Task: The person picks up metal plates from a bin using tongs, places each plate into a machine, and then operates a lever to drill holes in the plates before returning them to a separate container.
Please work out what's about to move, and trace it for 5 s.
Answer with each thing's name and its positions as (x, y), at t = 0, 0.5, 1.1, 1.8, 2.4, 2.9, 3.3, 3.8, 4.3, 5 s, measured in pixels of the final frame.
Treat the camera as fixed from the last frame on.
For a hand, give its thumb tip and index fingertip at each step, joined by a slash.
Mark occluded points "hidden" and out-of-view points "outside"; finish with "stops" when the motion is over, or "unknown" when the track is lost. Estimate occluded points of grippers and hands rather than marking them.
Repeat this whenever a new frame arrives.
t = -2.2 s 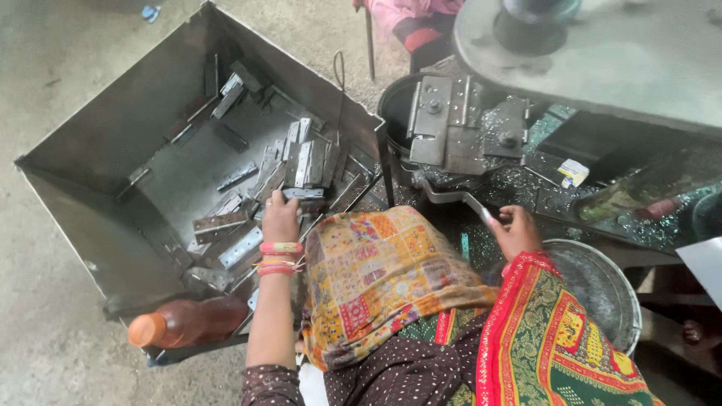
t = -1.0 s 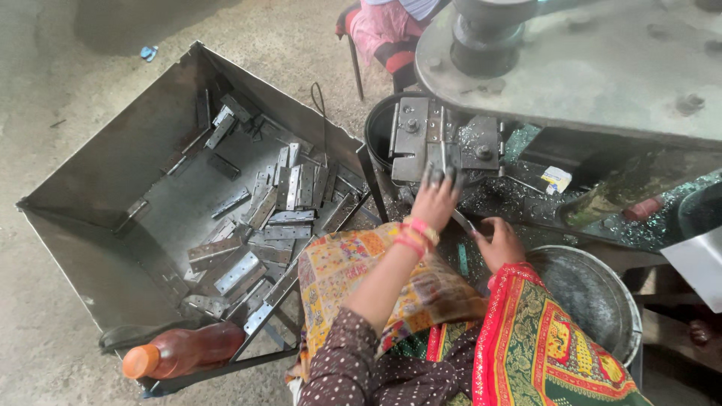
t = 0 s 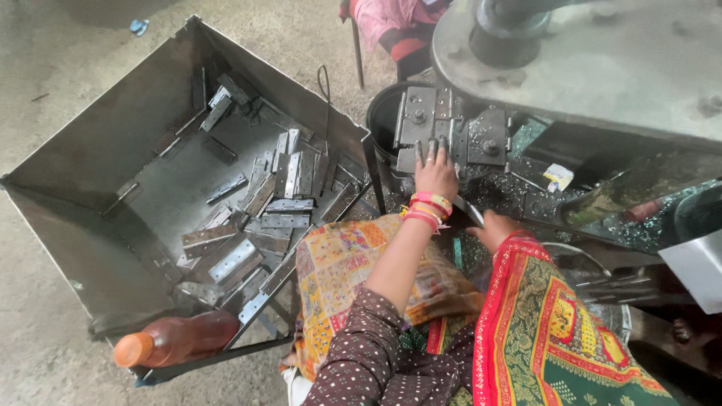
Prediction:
bent metal lever handle: (467, 208) (462, 232) (463, 226) (463, 222) (464, 225) (463, 217) (459, 220) (458, 205) stops
steel hinge plate with holes: (450, 142) (446, 140) (446, 132) (448, 124) (451, 122) (449, 111) (445, 111) (443, 118) (457, 168) (426, 145)
left hand: (453, 167)/(444, 149) (446, 173)/(439, 160) (445, 163)/(437, 146) (445, 168)/(440, 153) (449, 160)/(443, 141) (442, 135)/(438, 123) (439, 136)/(436, 126) (441, 152)/(437, 137) (443, 184)/(443, 174) (419, 176)/(407, 152)
right hand: (469, 231)/(489, 226) (465, 257)/(479, 257) (463, 250)/(479, 246) (467, 250)/(481, 246) (465, 249)/(481, 246) (466, 247)/(478, 242) (464, 247)/(476, 244) (472, 208)/(492, 198) stops

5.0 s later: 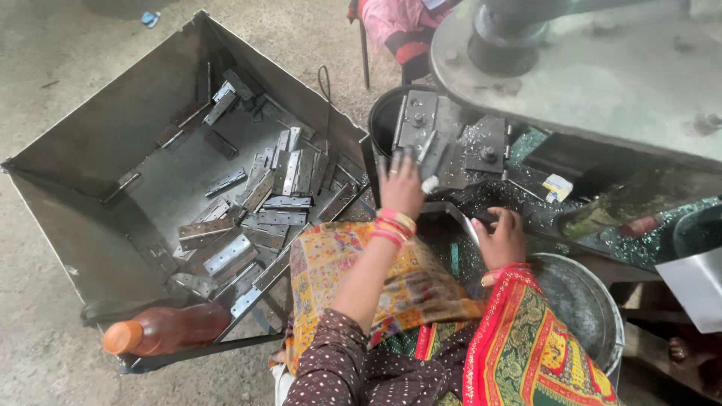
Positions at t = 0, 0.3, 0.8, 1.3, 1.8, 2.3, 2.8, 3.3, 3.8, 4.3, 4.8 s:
bent metal lever handle: (459, 217) (454, 213) (463, 224) (463, 229) (464, 231) (458, 231) (463, 219) (468, 216) (471, 219) (470, 220) (465, 219)
steel hinge plate with holes: (430, 151) (445, 148) (448, 143) (450, 131) (454, 124) (448, 116) (458, 116) stops
steel hinge plate with holes: (228, 256) (228, 256) (228, 256) (228, 256) (228, 256) (228, 256) (228, 256) (220, 254) (222, 206) (416, 177) (438, 166)
left hand: (421, 181)/(411, 157) (443, 185)/(438, 166) (444, 177)/(439, 160) (447, 170)/(442, 155) (447, 163)/(445, 144) (443, 150)/(442, 140) (320, 202)/(308, 186) (238, 230)/(240, 211) (237, 201)/(209, 188) (414, 154)/(400, 128) (445, 200)/(428, 170)
right hand: (475, 221)/(493, 210) (465, 228)/(483, 213) (459, 252)/(479, 238) (462, 261)/(481, 257) (462, 260)/(479, 253) (461, 261)/(477, 262) (486, 229)/(499, 223) (494, 230)/(507, 226) (490, 230)/(504, 225) (486, 233)/(498, 223) (480, 236)/(493, 225)

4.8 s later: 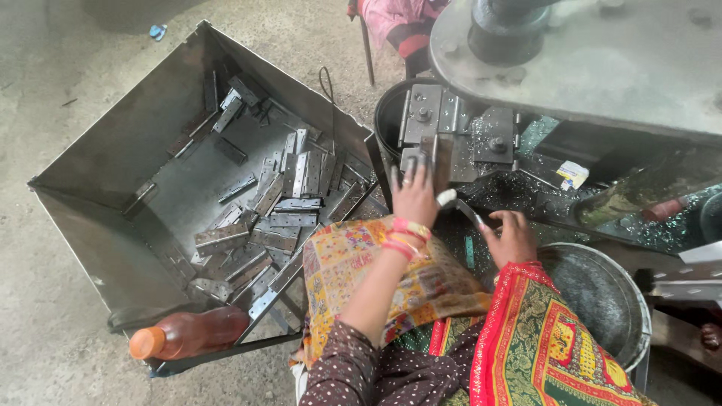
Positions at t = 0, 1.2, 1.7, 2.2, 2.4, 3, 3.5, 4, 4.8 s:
bent metal lever handle: (467, 211) (471, 226) (471, 225) (472, 217) (472, 230) (469, 208) stops
steel hinge plate with holes: (455, 113) (454, 90) hidden hidden hidden hidden hidden hidden hidden
steel hinge plate with holes: (435, 158) (454, 127) (458, 119) (457, 114) (461, 117) (457, 163) (431, 146) (442, 149) (432, 155)
left hand: (446, 192)/(427, 163) (457, 163)/(446, 148) (457, 154)/(453, 143) (451, 140)/(451, 125) (453, 138)/(453, 128) (451, 190)/(452, 177) (469, 152)/(465, 146) (412, 161)/(417, 136) (425, 185)/(429, 165)
right hand: (483, 227)/(496, 216) (475, 258)/(491, 256) (475, 256)/(495, 248) (473, 248)/(493, 243) (472, 260)/(489, 257) (489, 219)/(504, 208) (486, 222)/(502, 213) stops

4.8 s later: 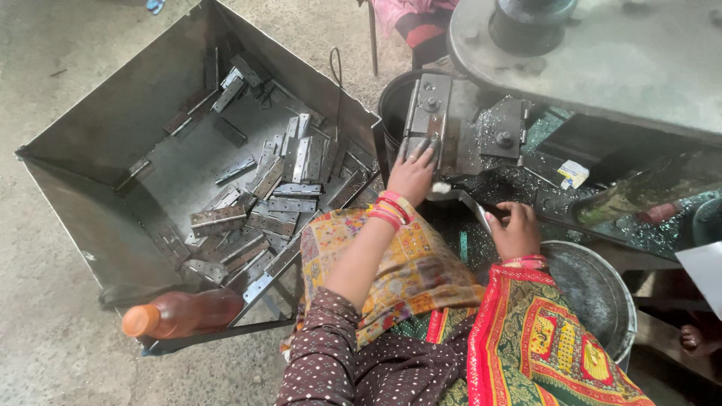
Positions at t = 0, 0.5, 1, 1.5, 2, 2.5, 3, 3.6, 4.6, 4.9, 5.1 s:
bent metal lever handle: (469, 202) (469, 204) (471, 224) (470, 217) (469, 223) (471, 223) (479, 209) (482, 216) (474, 210) (478, 212) (478, 216)
steel hinge plate with holes: (438, 147) (461, 139) (461, 142) (460, 120) (462, 112) (466, 106) (468, 112) (468, 112) (468, 112) (466, 106) (468, 105)
brownish steel hinge plate: (219, 219) (219, 219) (219, 219) (219, 219) (219, 219) (219, 219) (219, 219) (216, 235) (459, 162) (464, 149) (466, 146)
left hand: (429, 176)/(435, 156) (452, 170)/(454, 153) (457, 171)/(452, 160) (454, 164)/(452, 147) (459, 145)/(459, 135) (458, 135)/(458, 126) (348, 193)/(342, 171) (228, 223)/(229, 218) (466, 190)/(451, 167) (463, 168)/(458, 148) (467, 168)/(460, 148)
right hand: (488, 216)/(502, 207) (487, 217)/(501, 207) (468, 254)/(490, 244) (469, 252)/(488, 250) (471, 253)/(490, 253) (473, 255)/(486, 255) (498, 227)/(519, 222) (497, 226)/(516, 222) (485, 225)/(499, 215) (487, 227)/(500, 217) (482, 234)/(498, 220)

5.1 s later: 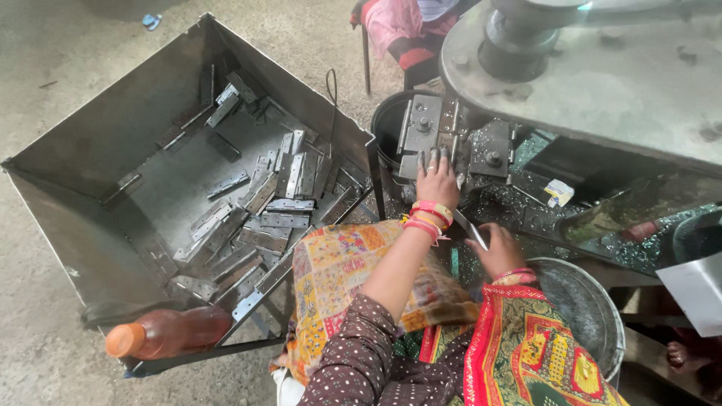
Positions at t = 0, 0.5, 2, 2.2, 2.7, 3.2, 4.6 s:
brownish steel hinge plate: (453, 153) (455, 156) (452, 127) (456, 128) (457, 125) (455, 169) (443, 162)
left hand: (454, 175)/(447, 157) (449, 185)/(447, 166) (454, 162)/(448, 150) (454, 162)/(450, 149) (452, 154)/(453, 146) (450, 206)/(453, 186) (446, 194)/(440, 173)
right hand: (468, 240)/(484, 227) (464, 262)/(482, 253) (463, 265)/(477, 264) (466, 260)/(484, 256) (463, 268)/(479, 270) (474, 228)/(489, 222) (472, 229)/(488, 221)

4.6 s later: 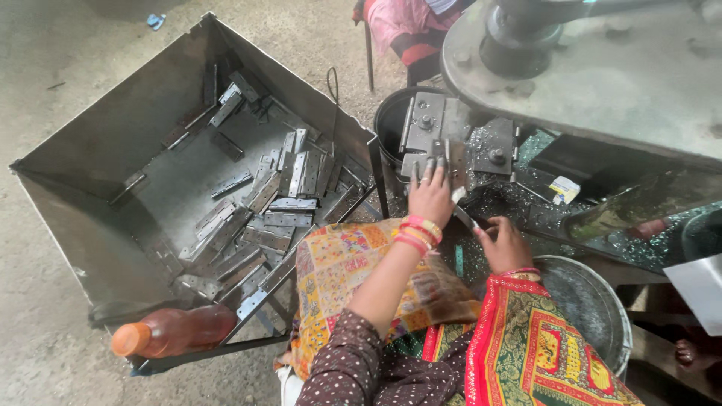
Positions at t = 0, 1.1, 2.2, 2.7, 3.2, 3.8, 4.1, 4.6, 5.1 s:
bent metal lever handle: (464, 217) (467, 233) (467, 227) (473, 231) (462, 224) stops
brownish steel hinge plate: (448, 161) (457, 154) (460, 124) (468, 118) (455, 122) (455, 122) (455, 122) (455, 122) (456, 115)
steel hinge plate with holes: (301, 174) (301, 174) (301, 174) (301, 174) (301, 174) (306, 172) (299, 169) (442, 164) (454, 155)
left hand: (451, 193)/(445, 172) (450, 187)/(448, 171) (455, 165)/(455, 147) (460, 152)/(461, 143) (318, 189)/(303, 173) (292, 185)/(286, 181) (307, 187)/(303, 174) (426, 189)/(423, 167) (447, 186)/(446, 169)
right hand: (477, 228)/(493, 221) (467, 262)/(485, 257) (469, 257)/(487, 254) (474, 262)/(493, 264) (471, 254)/(494, 253) (473, 253)/(492, 252) (473, 252)/(494, 248) (467, 250)/(487, 246) (467, 252)/(488, 247)

